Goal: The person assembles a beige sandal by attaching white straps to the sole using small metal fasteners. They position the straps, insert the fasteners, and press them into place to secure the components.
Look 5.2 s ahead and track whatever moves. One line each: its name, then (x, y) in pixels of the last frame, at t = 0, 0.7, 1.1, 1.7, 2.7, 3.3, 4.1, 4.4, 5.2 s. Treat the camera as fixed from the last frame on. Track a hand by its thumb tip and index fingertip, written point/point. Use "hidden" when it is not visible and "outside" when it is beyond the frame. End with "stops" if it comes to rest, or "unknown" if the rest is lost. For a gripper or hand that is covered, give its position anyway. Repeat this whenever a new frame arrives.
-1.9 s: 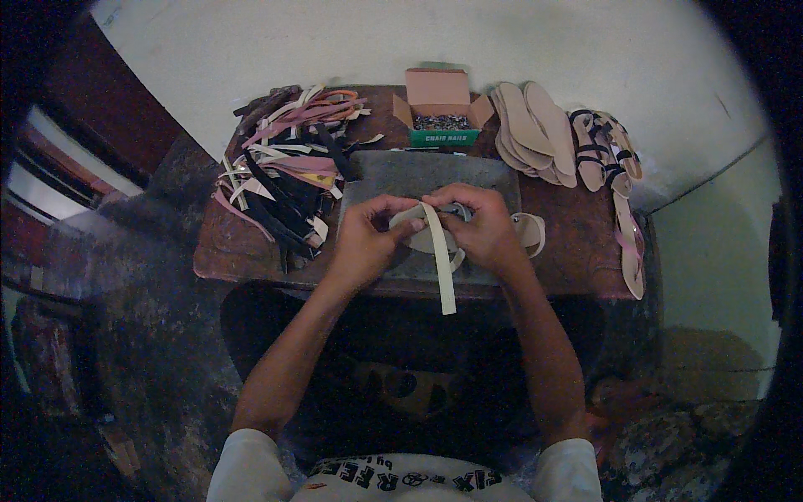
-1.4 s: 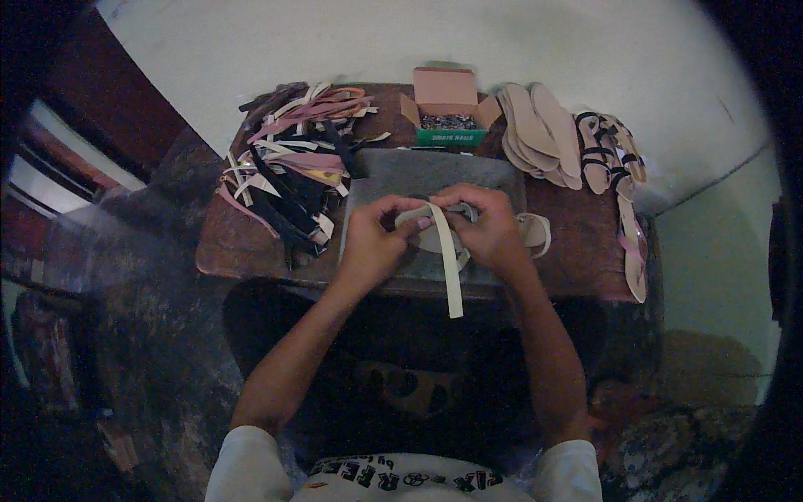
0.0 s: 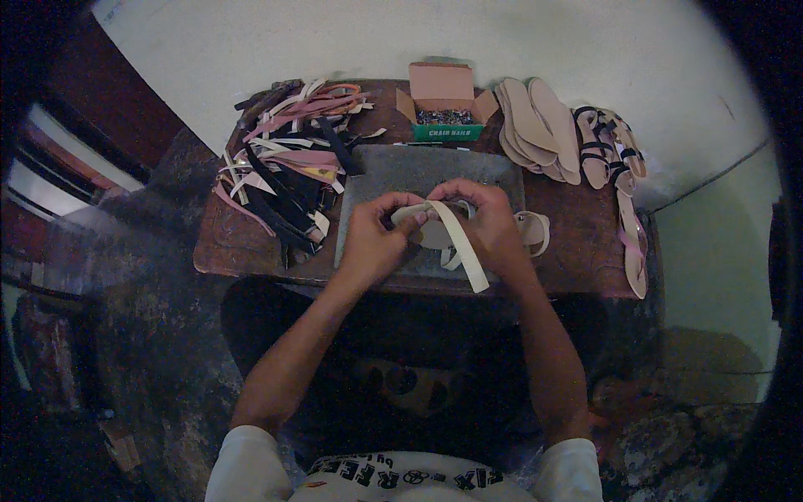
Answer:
beige sandal with white straps: (442, 238) (443, 236) (442, 237) (439, 237) (443, 231) (459, 178) (446, 183) (446, 170) (424, 120)
white toe strap: (462, 242) (464, 170) (462, 167) (443, 151) (467, 176) (413, 221) (410, 213) (399, 208) (396, 177)
left hand: (424, 215)/(425, 207) (428, 215)/(425, 205) (426, 215)/(422, 204) (428, 217)/(430, 214) (425, 204)/(424, 201) (393, 192)/(397, 189) (389, 200)/(387, 183) (383, 193)/(383, 177) (379, 180)/(364, 166)
right hand: (437, 212)/(435, 200) (436, 215)/(438, 199) (438, 215)/(441, 201) (439, 217)/(441, 201) (444, 189)/(448, 171) (427, 235)/(418, 214) (427, 224)/(414, 201) (421, 237)/(398, 212) (431, 202)/(434, 192)

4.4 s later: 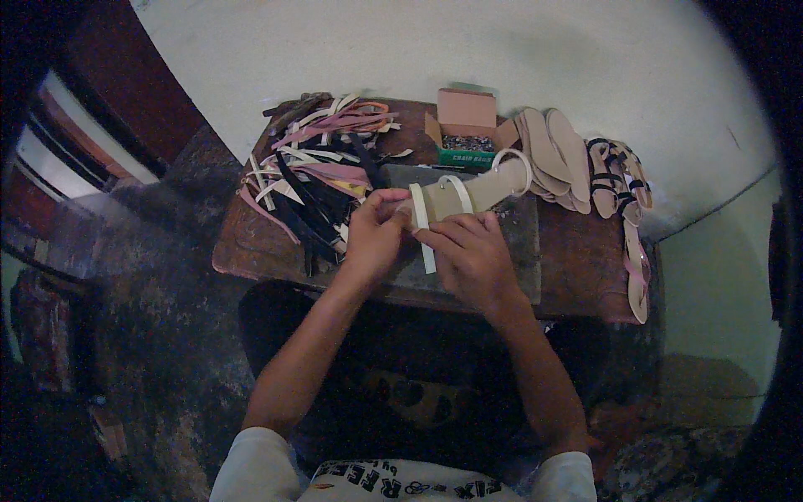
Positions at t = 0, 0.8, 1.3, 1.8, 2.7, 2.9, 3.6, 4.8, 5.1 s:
beige sandal with white straps: (468, 195) (450, 145) (437, 153) (451, 164) (438, 167) (433, 167) (427, 169) (429, 259) (425, 268)
white toe strap: (423, 227) (421, 198) (429, 212) (458, 190) (447, 201) (442, 204) (441, 204) (446, 248) (445, 251)
left hand: (407, 211)/(407, 197) (405, 199)/(390, 185) (426, 220)/(409, 194) (432, 223)/(413, 198) (437, 229)/(422, 206) (436, 230)/(421, 208) (438, 231)/(423, 214) (436, 242)/(446, 216) (434, 237)/(440, 217)
right hand: (441, 256)/(422, 231) (452, 223)/(456, 214) (455, 221)/(464, 200) (477, 210)/(480, 201) (473, 208)/(474, 198) (466, 211)/(469, 198) (461, 210)/(461, 201) (457, 229)/(450, 222) (453, 233)/(444, 228)

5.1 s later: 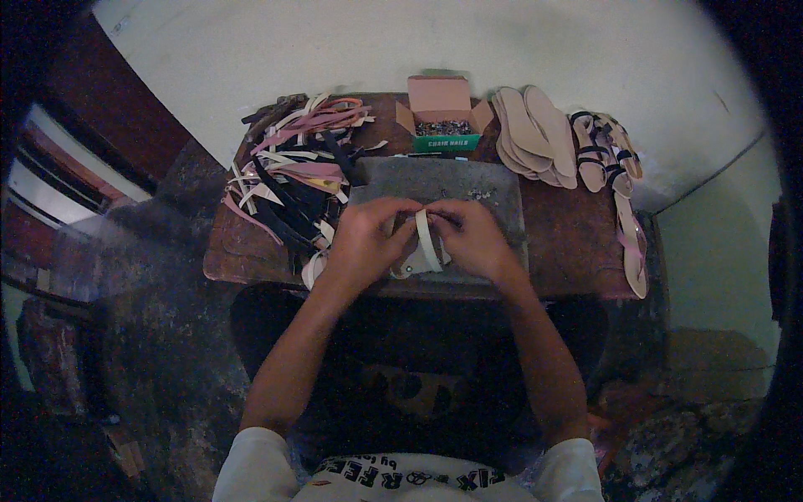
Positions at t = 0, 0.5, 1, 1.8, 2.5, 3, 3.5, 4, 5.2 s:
left hand: (413, 225)/(416, 205) (408, 238)/(410, 217) (416, 244)/(412, 216) (414, 235)/(418, 217) (420, 221)/(423, 206) (413, 219)/(423, 208) (417, 223)/(424, 209) (415, 228)/(420, 216) (408, 226)/(415, 216)
right hand: (433, 220)/(424, 215) (438, 216)/(432, 214) (436, 215)/(430, 215) (434, 220)/(428, 217) (434, 219)/(429, 207) (440, 220)/(434, 203) (439, 215)/(435, 198) (436, 220)/(431, 203) (491, 186)/(485, 177)

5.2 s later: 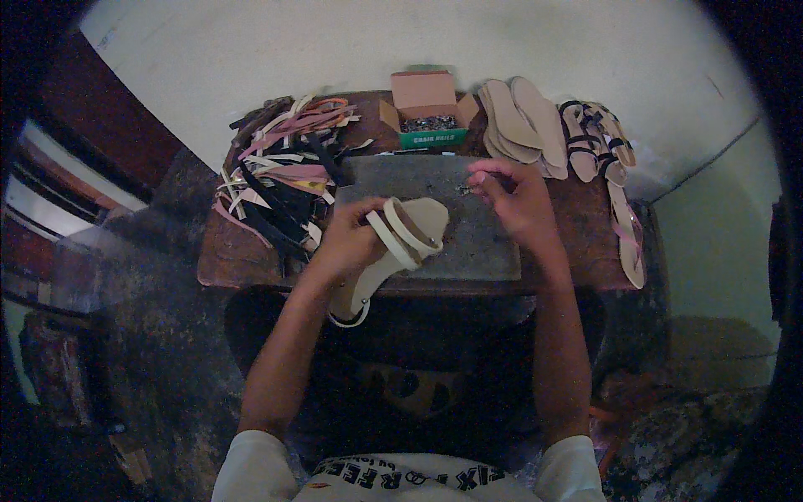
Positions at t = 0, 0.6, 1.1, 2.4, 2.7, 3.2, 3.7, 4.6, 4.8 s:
white toe strap: (405, 230) (392, 213) (400, 221) stops
left hand: (394, 224)/(401, 214) (370, 211)/(378, 201) (378, 214)/(389, 208) (398, 220)/(401, 202) (396, 216)/(400, 200) stops
right hand: (476, 179)/(470, 171) (471, 198)/(465, 187) (466, 199)/(461, 184) (423, 218)/(420, 204) (418, 219)/(415, 209) (434, 216)/(423, 199) stops

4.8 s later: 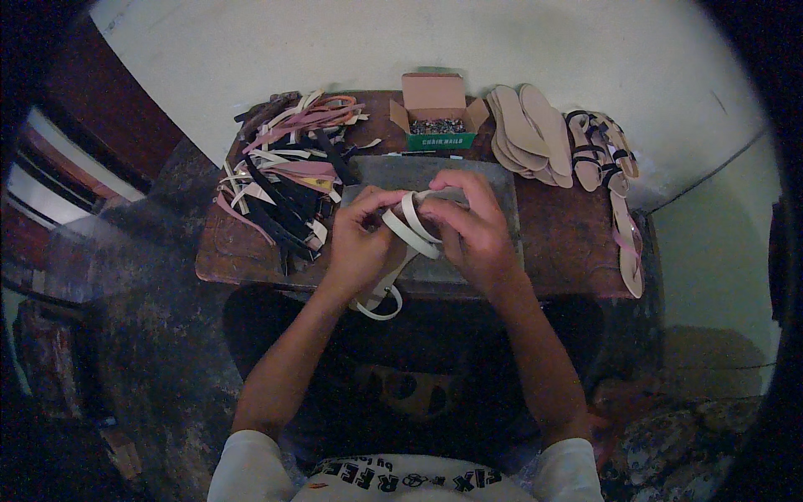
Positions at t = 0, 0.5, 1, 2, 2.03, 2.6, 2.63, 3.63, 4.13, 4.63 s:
white toe strap: (413, 221) (421, 224) (426, 231) (418, 236) stops
left hand: (405, 214)/(412, 198) (408, 220)/(414, 199) (408, 228)/(414, 204) (416, 231)/(414, 211) (416, 231)/(414, 211) (417, 233)/(412, 216) (417, 233)/(412, 216) (410, 234)/(411, 212) (416, 234)/(414, 216) (407, 231)/(408, 212)
right hand: (442, 217)/(432, 203) (435, 216)/(432, 205) (432, 223)/(427, 197) (427, 224)/(425, 201) (427, 224)/(425, 201) (429, 222)/(424, 205) (428, 222)/(423, 204) (427, 221)/(427, 207) (426, 223)/(427, 211) (425, 216)/(426, 205)

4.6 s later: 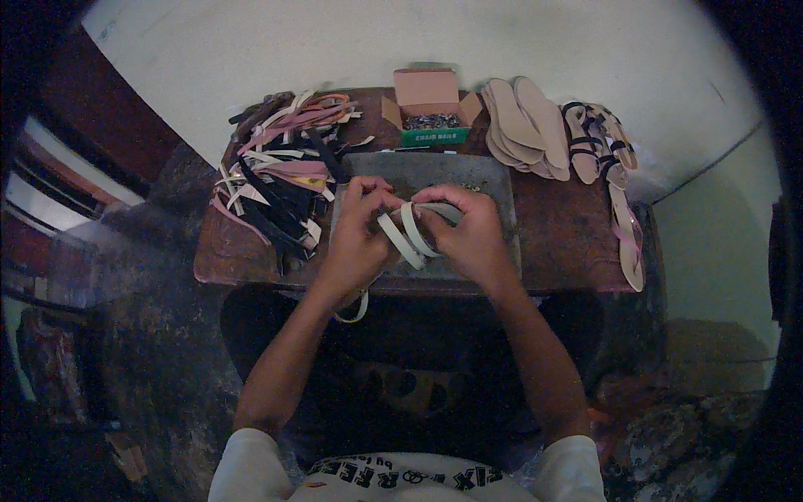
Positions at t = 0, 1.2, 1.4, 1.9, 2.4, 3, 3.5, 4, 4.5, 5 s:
beige sandal with white straps: (397, 255) (394, 255) (395, 255) (398, 257) (400, 246) (411, 251) (414, 286) (419, 283) (412, 262) (414, 240)
white toe strap: (413, 233) (411, 234) (411, 233) (414, 235) (421, 223) (445, 217) (434, 227) (448, 223) (456, 213) (455, 208)
left hand: (402, 228)/(402, 209) (410, 227)/(406, 205) (404, 223)/(403, 204) (409, 222)/(408, 205) (394, 210)/(397, 189) (420, 224)/(421, 194) (415, 243)/(419, 216) (428, 277)/(433, 204) (422, 249)/(418, 206) (423, 265)/(416, 206)
right hand: (420, 213)/(420, 202) (416, 217)/(419, 205) (417, 216)/(419, 207) (418, 215)/(422, 205) (427, 201)/(430, 194) (445, 190)/(447, 185) (428, 209)/(424, 209) (445, 198)/(443, 199) (460, 189)/(457, 189) (464, 180)/(468, 183)

